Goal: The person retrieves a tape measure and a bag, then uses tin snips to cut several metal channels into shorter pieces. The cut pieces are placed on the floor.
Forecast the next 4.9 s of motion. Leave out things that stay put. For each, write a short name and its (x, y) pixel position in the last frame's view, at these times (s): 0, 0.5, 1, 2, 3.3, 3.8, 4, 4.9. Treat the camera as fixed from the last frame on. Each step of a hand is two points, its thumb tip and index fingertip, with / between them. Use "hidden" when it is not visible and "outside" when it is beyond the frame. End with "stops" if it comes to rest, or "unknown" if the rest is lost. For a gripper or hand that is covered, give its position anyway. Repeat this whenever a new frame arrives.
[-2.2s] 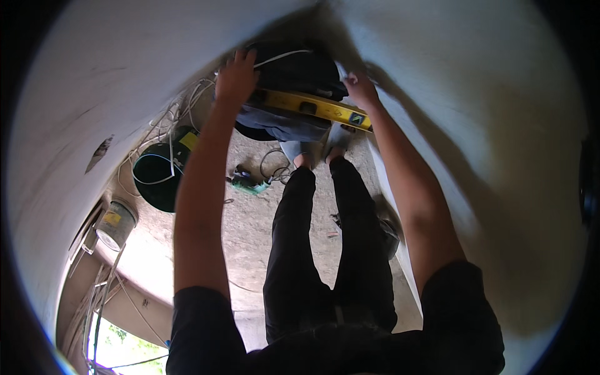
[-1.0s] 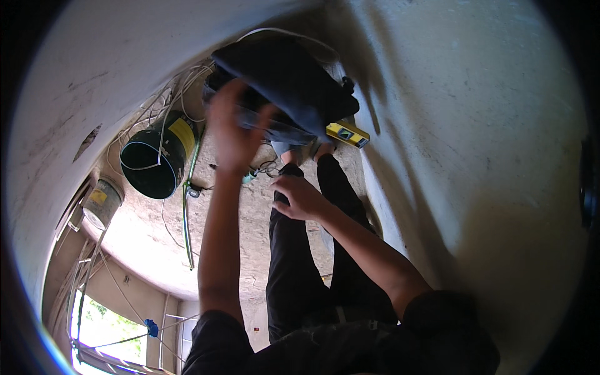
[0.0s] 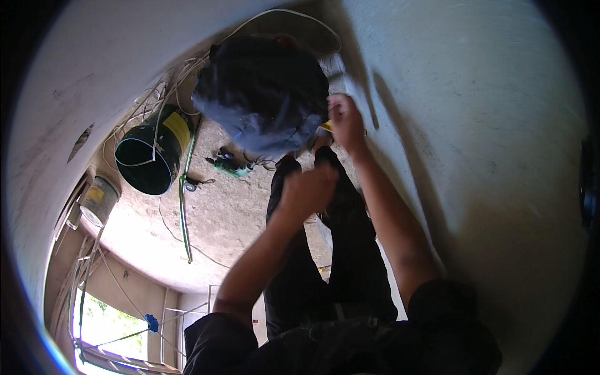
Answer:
dark fabric bag: (262, 92) (253, 84) (236, 87) (200, 109) (258, 96) (263, 93) (266, 92) (255, 96)
left hand: (330, 183)/(322, 178) (309, 91)/(305, 90) (291, 103)/(290, 81) (269, 119)/(268, 120) (264, 124)/(275, 119) stops
right hand: (333, 104)/(331, 97) (323, 95)/(326, 93) (312, 84)/(316, 63) (270, 79)/(271, 78) (283, 26)/(283, 22) (292, 26)/(292, 23) (292, 25)/(293, 21) (301, 50)/(301, 49)

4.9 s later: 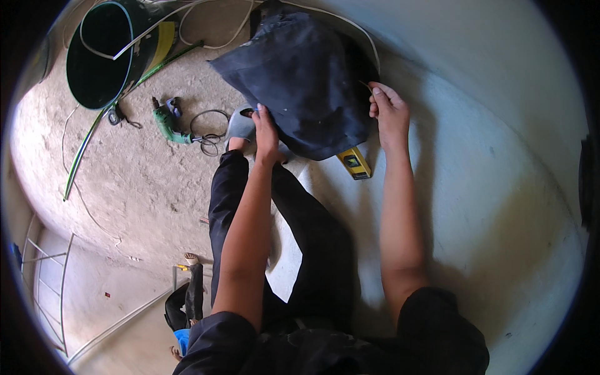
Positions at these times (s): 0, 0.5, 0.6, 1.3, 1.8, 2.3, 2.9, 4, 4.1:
left hand: (259, 105)/(262, 105) (256, 104)/(266, 105) (255, 105)/(265, 105) (266, 137)/(253, 129) (189, 261)/(186, 256) (152, 317)/(153, 308) unknown
right hand: (375, 88)/(369, 84) (382, 100)/(374, 92) (382, 100)/(374, 91) (400, 119)/(391, 109) (388, 235)/(375, 220) (246, 259)/(256, 243) unknown

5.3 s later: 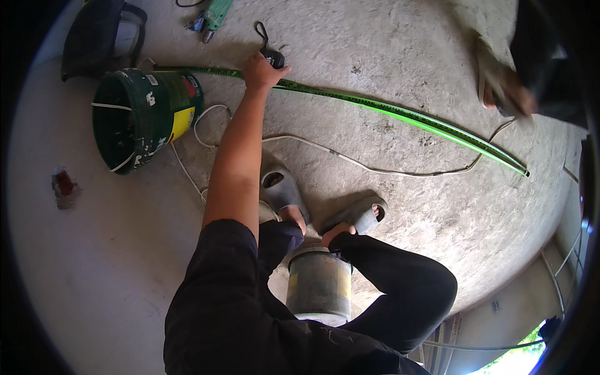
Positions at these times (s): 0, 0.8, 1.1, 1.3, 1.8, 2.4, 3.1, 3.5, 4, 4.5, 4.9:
tape measure with green blade: (273, 60) (403, 331) outside outside outside outside outside outside outside outside (411, 365)
small thin metal bit: hidden hidden hidden hidden outside outside outside outside outside (434, 364) hidden
left hand: (290, 69)/(260, 56) outside/(470, 336) unknown
right hand: (409, 308)/(410, 303) (371, 299)/(368, 297) (424, 334)/(421, 328) outside outside outside outside outside outside (437, 367)/(432, 364) (442, 352)/(432, 352)

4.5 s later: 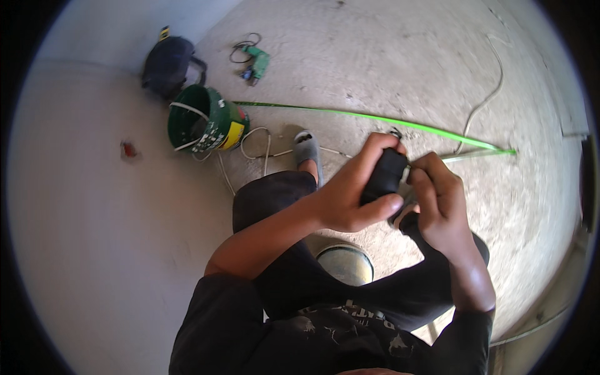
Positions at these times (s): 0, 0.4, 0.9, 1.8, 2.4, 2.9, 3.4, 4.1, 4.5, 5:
tape measure with green blade: (384, 178) (388, 176) (374, 176) (348, 150) (337, 143) (329, 131) (340, 140) (320, 127) (299, 100) (214, 126)
small thin metal bit: (409, 167) hidden hidden (394, 170) (376, 167) (364, 166) hidden hidden hidden hidden
left hand: (394, 207)/(399, 143) (400, 192)/(406, 159) (381, 187)/(388, 158) (337, 136)/(359, 108) (302, 124)/(345, 97) (297, 103)/(332, 83) (301, 115)/(344, 94) (272, 100)/(320, 76) (278, 65)/(294, 63) (179, 107)/(192, 98)
right hand: (417, 174)/(412, 176) (418, 169)/(412, 178) (402, 171)/(397, 189) (411, 175)/(412, 170) (386, 171)/(389, 164) (377, 182)/(379, 168) (378, 185)/(386, 159) (368, 167)/(376, 147) (351, 134)/(352, 128) (329, 126)/(345, 127)

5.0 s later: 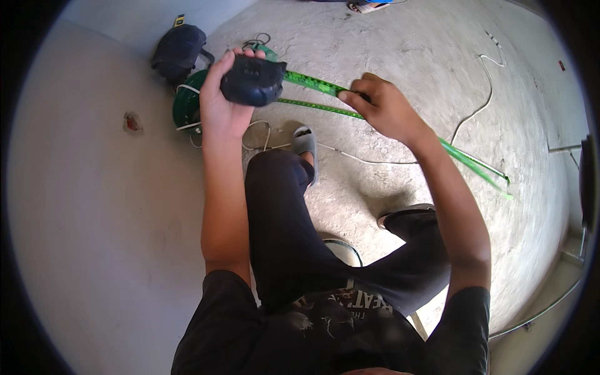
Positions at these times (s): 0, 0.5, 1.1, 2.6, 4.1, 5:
tape measure with green blade: (253, 81) (287, 210) (314, 245) (326, 241) (263, 242) (296, 251)
left hand: (229, 58)/(242, 54) (301, 220)/(289, 189) (319, 255)/(314, 229) (330, 256)/(322, 235) (272, 258)/(265, 236) (306, 269)/(296, 248)
right hand: (344, 99)/(355, 105) (347, 214)/(361, 212) (391, 258)/(396, 250) (381, 254)/(368, 231) (422, 253)/(420, 247) (391, 260)/(386, 251)

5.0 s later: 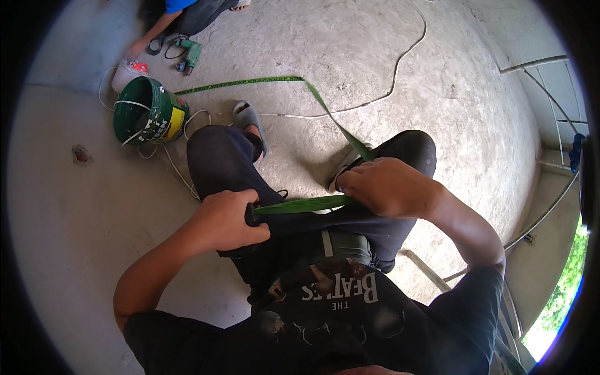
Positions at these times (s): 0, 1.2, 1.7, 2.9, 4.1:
tape measure with green blade: (250, 214) (277, 219) (297, 230) (266, 231) (242, 192)
left hand: (266, 229)/(251, 212) (288, 239)/(280, 212) (306, 258)/(304, 221) (261, 267)/(246, 241) (234, 229)/(225, 198)
right hand: (352, 193)/(344, 187) (440, 185)/(461, 191) (460, 231)/(488, 229) (322, 165)/(339, 169) (486, 148)/(476, 141)

